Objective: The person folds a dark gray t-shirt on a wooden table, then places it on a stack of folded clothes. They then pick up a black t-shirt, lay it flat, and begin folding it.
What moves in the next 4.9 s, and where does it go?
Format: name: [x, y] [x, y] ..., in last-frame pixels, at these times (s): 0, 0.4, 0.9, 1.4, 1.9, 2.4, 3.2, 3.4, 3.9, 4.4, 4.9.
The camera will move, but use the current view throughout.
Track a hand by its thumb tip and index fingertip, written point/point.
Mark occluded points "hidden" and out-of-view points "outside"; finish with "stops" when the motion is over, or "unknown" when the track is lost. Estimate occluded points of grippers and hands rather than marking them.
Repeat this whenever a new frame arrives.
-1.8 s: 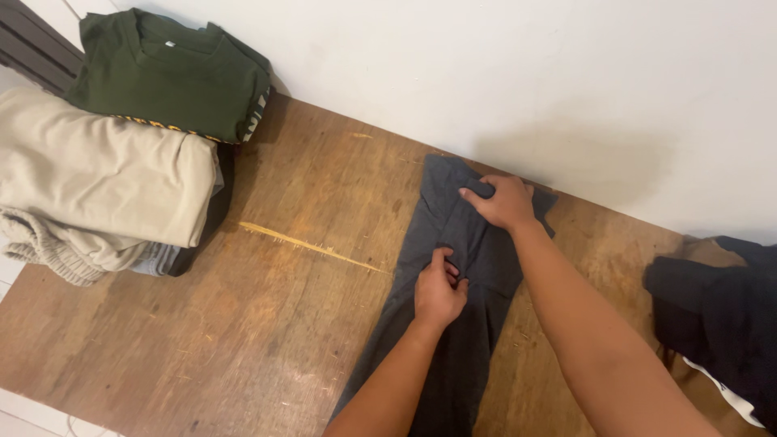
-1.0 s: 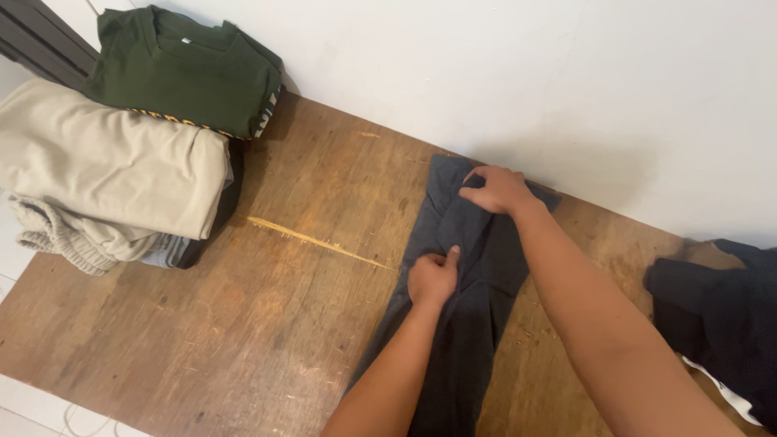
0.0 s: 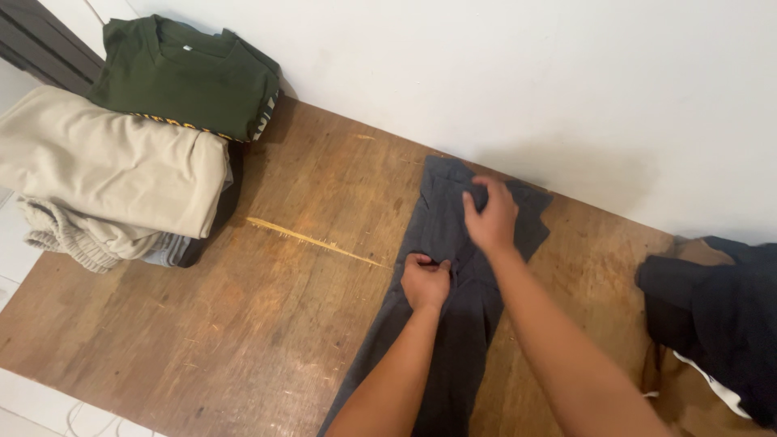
dark gray t-shirt: [447, 311] [446, 309] [425, 357] [412, 385] [421, 378] [416, 381] [414, 384] [415, 385] [408, 399] [408, 381] [412, 387]
left hand: [447, 261]/[430, 261] [421, 318]/[426, 306] outside outside outside outside outside outside outside outside outside
right hand: [467, 195]/[476, 181] [451, 351]/[461, 337] outside outside outside outside outside outside outside outside outside

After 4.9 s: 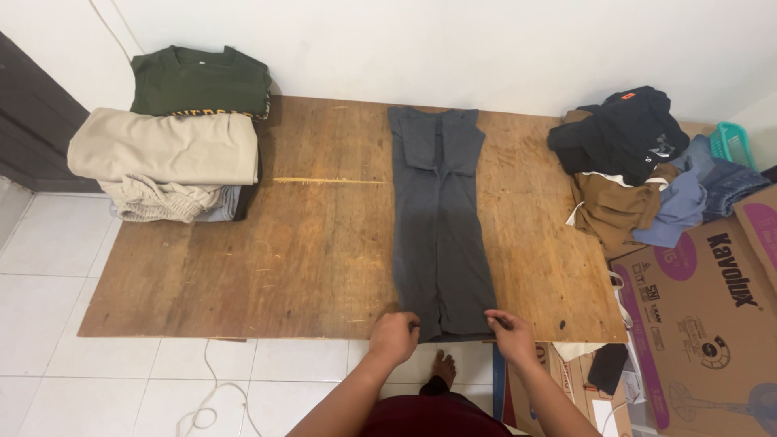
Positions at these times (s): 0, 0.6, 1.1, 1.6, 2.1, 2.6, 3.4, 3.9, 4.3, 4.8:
dark gray t-shirt: [438, 221] [433, 223] [440, 197] [450, 176] [453, 155] [437, 147] [437, 156] [442, 154] [436, 158] [437, 148]
left hand: [416, 330]/[418, 322] [400, 318]/[416, 301] [418, 236]/[415, 230] [428, 187]/[428, 182] [429, 164]/[431, 164] [417, 105]/[417, 106] [402, 116]/[391, 117] [402, 110]/[394, 109] [397, 116]/[383, 116] [404, 107]/[397, 105]
right hand: [489, 319]/[485, 313] [510, 312]/[496, 290] [501, 243]/[498, 236] [508, 195]/[496, 197] [503, 151]/[475, 156] [489, 99]/[470, 101] [463, 124]/[474, 133] [468, 120]/[479, 125] [463, 122]/[476, 120] [467, 113]/[473, 108]

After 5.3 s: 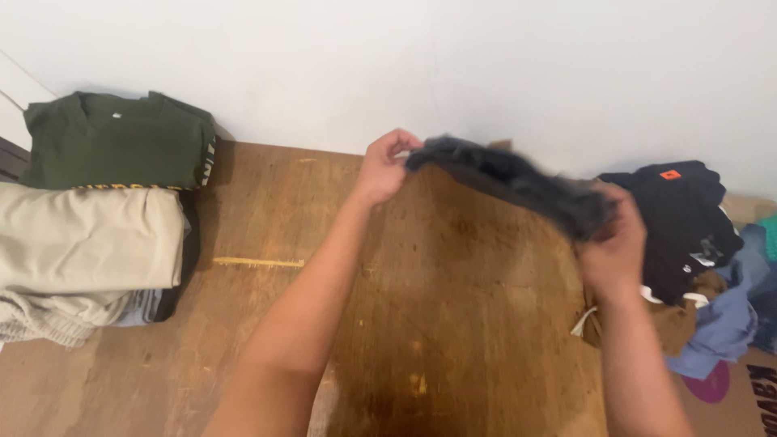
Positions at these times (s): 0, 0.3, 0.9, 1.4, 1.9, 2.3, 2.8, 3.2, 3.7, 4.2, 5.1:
dark gray t-shirt: [510, 182] [443, 261] [415, 281] [420, 289] [424, 300] [424, 303] [423, 299] [423, 301] [419, 271] [473, 194] [440, 296]
left hand: [417, 162]/[418, 153] [366, 245]/[372, 237] [370, 326]/[348, 319] [371, 286]/[352, 242] [380, 260]/[360, 249] [380, 258]/[369, 253] [376, 251]/[363, 246] [386, 253]/[353, 248] [392, 229]/[376, 215] [418, 223]/[407, 200] [403, 271]/[392, 262]
right hand: [564, 230]/[586, 190] [458, 334]/[441, 313] [379, 309]/[373, 299] [468, 318]/[481, 292] [475, 275]/[495, 264] [458, 258]/[468, 259] [468, 248]/[474, 248] [465, 250]/[486, 248] [464, 233]/[461, 236] [533, 229]/[535, 211] [483, 281]/[483, 281]

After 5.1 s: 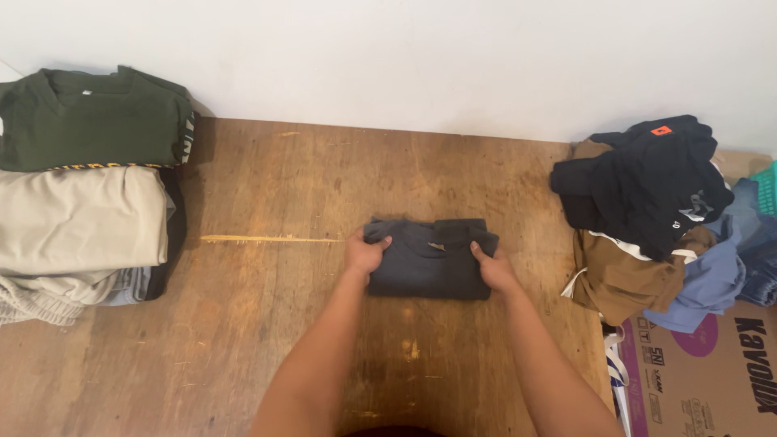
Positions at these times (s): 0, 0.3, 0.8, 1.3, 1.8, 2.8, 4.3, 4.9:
dark gray t-shirt: [430, 260] [433, 261] [434, 263] [430, 265] [435, 286] [388, 312] [84, 343] [65, 263]
left hand: [392, 237]/[381, 229] [392, 242]/[374, 228] [391, 258]/[361, 239] [385, 269]/[362, 253] [389, 272]/[381, 273] [302, 301]/[331, 272] outside outside
right hand: [472, 243]/[474, 244] [472, 247]/[477, 249] [471, 246]/[478, 248] [467, 260]/[487, 253] [477, 277]/[466, 279] [482, 289]/[438, 263] [224, 292]/[183, 273] [141, 238]/[153, 239]

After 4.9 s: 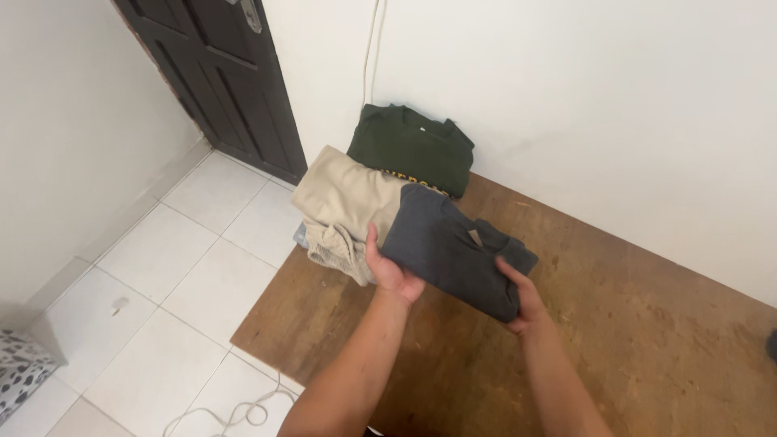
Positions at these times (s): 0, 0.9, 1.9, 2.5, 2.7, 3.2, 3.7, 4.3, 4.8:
dark gray t-shirt: [454, 252] [436, 160] [439, 174] [440, 167] [441, 161] [430, 153] stops
left hand: [370, 225]/[418, 213] [428, 166]/[415, 119] [419, 198]/[419, 135] [423, 190]/[416, 134] [425, 186]/[414, 138] [491, 206]/[491, 175] [600, 357]/[603, 329] outside outside
right hand: [504, 258]/[481, 256] [434, 158]/[452, 135] [425, 174]/[440, 155] [432, 177]/[444, 154] [439, 186]/[451, 161] [531, 210]/[552, 198] [685, 405]/[712, 402] outside outside

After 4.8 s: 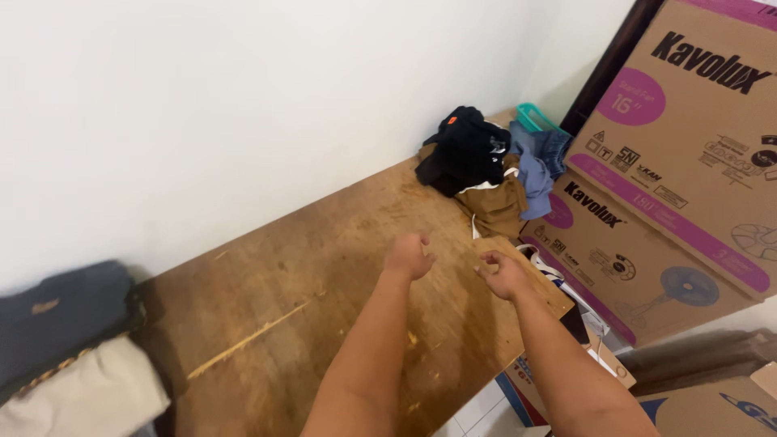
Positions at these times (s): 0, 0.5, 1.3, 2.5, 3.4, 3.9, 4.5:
black t-shirt with gray print: [461, 163] [461, 163] [447, 172] [351, 229] [361, 260] [361, 257] [378, 268]
dark navy garment with orange tag: [459, 123] [459, 123] [459, 123] [459, 123] [413, 155] [419, 171] [419, 171]
left hand: [434, 259]/[425, 244] [450, 231]/[440, 216] [474, 173]/[464, 154] [370, 217]/[350, 223] [441, 237]/[400, 231] [441, 240]/[401, 230] [401, 264]/[397, 271]
right hand: [476, 270]/[484, 257] [481, 220]/[488, 201] [461, 150]/[468, 137] [458, 181]/[472, 157] [429, 169]/[430, 137] [467, 207]/[468, 173] [450, 231]/[452, 208]

